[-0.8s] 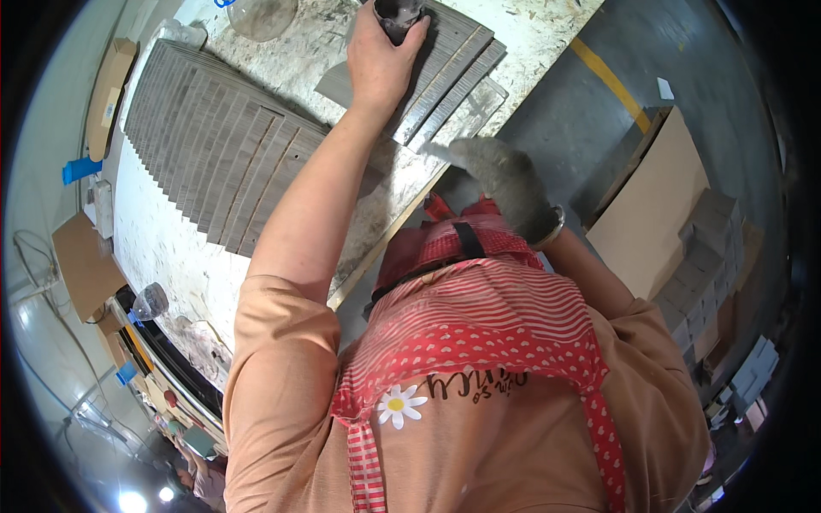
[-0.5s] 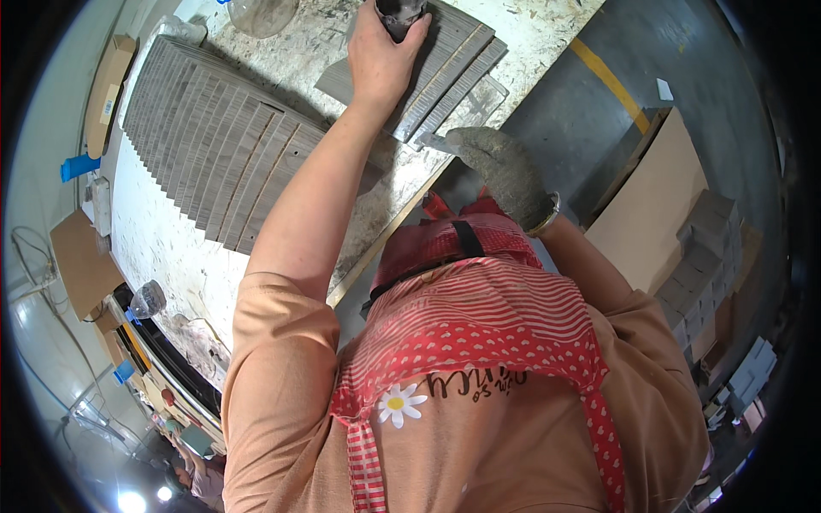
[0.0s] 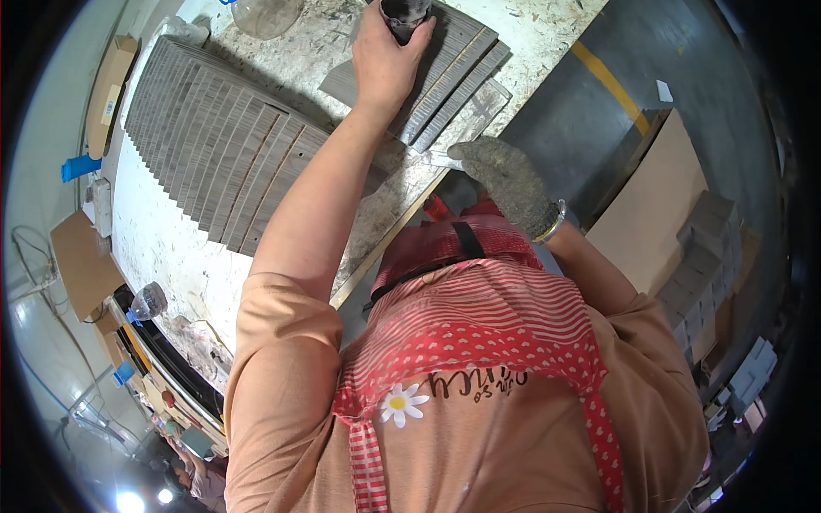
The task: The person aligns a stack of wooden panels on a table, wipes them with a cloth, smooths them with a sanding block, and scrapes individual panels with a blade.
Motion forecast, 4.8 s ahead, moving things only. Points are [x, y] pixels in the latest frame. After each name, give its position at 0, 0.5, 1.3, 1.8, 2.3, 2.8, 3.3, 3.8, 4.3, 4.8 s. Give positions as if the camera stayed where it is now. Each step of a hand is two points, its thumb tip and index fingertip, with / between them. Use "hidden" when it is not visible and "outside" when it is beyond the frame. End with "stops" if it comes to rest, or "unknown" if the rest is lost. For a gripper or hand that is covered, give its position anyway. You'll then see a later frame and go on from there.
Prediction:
metal scraper blade: [444, 160] [443, 156] [457, 133] [445, 140] [503, 100] [445, 24] [432, 32] [454, 25] [469, 24] [471, 121]
small dark cup of gray putty: [405, 18] [406, 17] [406, 17] [406, 17] [408, 14] [432, 28] [424, 26] [420, 24] [421, 22] [415, 17]
left hand: [428, 21]/[398, 2] [430, 23]/[399, 2] [430, 22]/outside [429, 22]/outside [437, 22]/[396, 1] [441, 40]/outside [440, 40]/outside [434, 40]/outside [439, 38]/outside [436, 29]/[403, 3]
right hand: [468, 168]/[451, 153] [466, 160]/[453, 145] [479, 141]/[464, 124] [475, 142]/[461, 133] [523, 108]/[512, 101] [478, 33]/[461, 9] [459, 25]/[443, 18] [484, 19]/[485, 42] [514, 39]/[496, 38] [494, 133]/[482, 119]

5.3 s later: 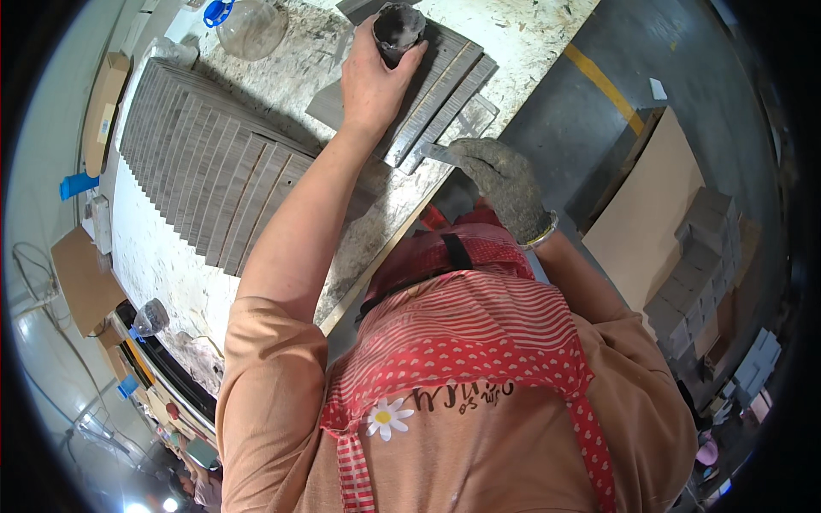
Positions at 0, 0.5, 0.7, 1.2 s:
metal scraper blade: [439, 153] [438, 159] [438, 152] [463, 149]
right hand: [465, 160]/[455, 147] [466, 161]/[452, 148] [464, 161]/[451, 150] [481, 160]/[469, 140]

